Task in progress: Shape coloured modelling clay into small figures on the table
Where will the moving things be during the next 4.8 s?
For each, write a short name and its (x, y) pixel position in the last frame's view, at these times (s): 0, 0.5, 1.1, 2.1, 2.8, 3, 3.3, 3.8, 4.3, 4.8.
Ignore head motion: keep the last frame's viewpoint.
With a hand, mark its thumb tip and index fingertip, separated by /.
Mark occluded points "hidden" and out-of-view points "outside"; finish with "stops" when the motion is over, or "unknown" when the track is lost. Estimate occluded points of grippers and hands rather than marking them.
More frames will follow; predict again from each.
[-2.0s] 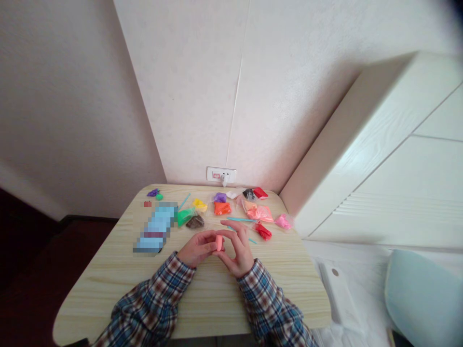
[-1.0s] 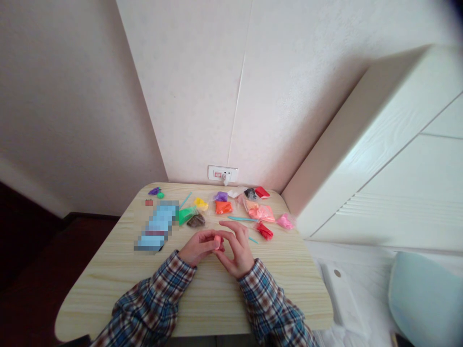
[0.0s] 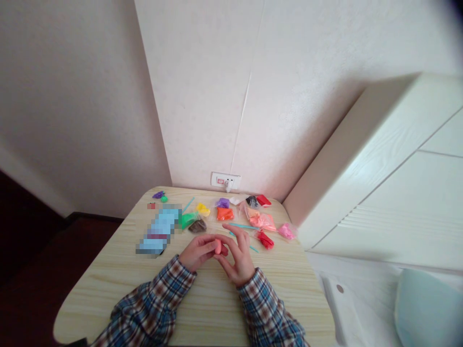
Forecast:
salmon pink clay piece: (218, 247) (208, 247) hidden (196, 235) (208, 237) (214, 239) (216, 242) (220, 245) stops
left hand: (218, 242)/(221, 248) (207, 219)/(224, 213) (197, 216)/(215, 208) (197, 216)/(214, 210) (206, 221)/(220, 216) (214, 224)/(226, 222) (219, 231)/(228, 229) (220, 242)/(226, 241) (221, 243)/(226, 246) (220, 247)/(222, 250)
right hand: (218, 253)/(217, 237) (211, 256)/(205, 235) (198, 275)/(195, 243) (198, 274)/(193, 244) (213, 257)/(209, 233) (219, 249)/(214, 230) (219, 248)/(218, 234) (220, 252)/(222, 237) stops

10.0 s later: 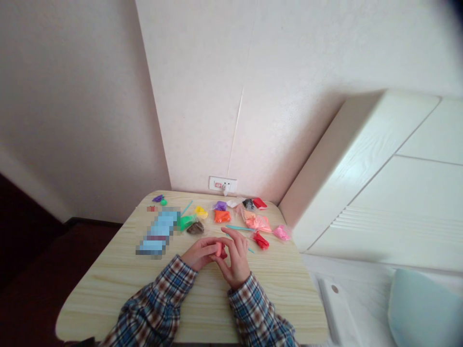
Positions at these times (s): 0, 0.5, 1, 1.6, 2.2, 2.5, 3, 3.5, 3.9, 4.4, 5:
left hand: (219, 248)/(221, 252) (218, 248)/(220, 252) (218, 248)/(223, 252) (217, 254)/(226, 246) stops

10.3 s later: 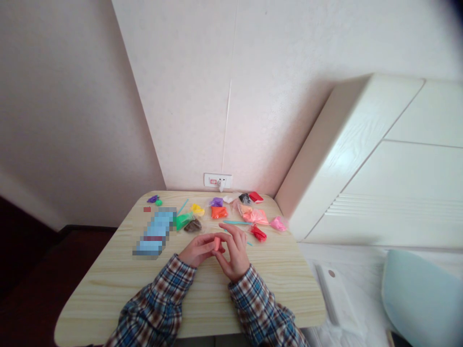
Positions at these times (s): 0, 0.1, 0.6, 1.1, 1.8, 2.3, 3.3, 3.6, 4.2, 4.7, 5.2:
left hand: (215, 244)/(222, 240) (214, 243)/(221, 239) (214, 243)/(221, 239) (214, 243)/(219, 243) (214, 241)/(217, 246) (214, 245)/(217, 247) (214, 243)/(216, 248) (214, 241)/(216, 248) (213, 242)/(220, 241) stops

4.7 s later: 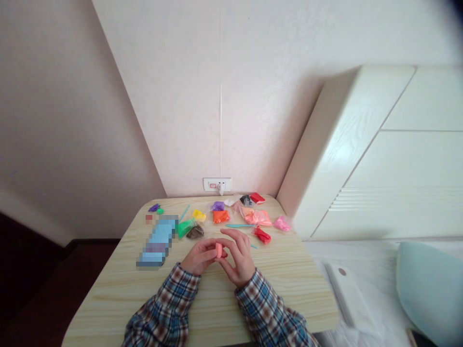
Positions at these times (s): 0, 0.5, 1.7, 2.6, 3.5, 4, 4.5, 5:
left hand: (217, 253)/(224, 244) (216, 252)/(224, 247) (217, 250)/(221, 255) (216, 249)/(217, 258) (217, 254)/(223, 249) (216, 252)/(218, 259) (217, 251)/(217, 259) (215, 244)/(219, 244)

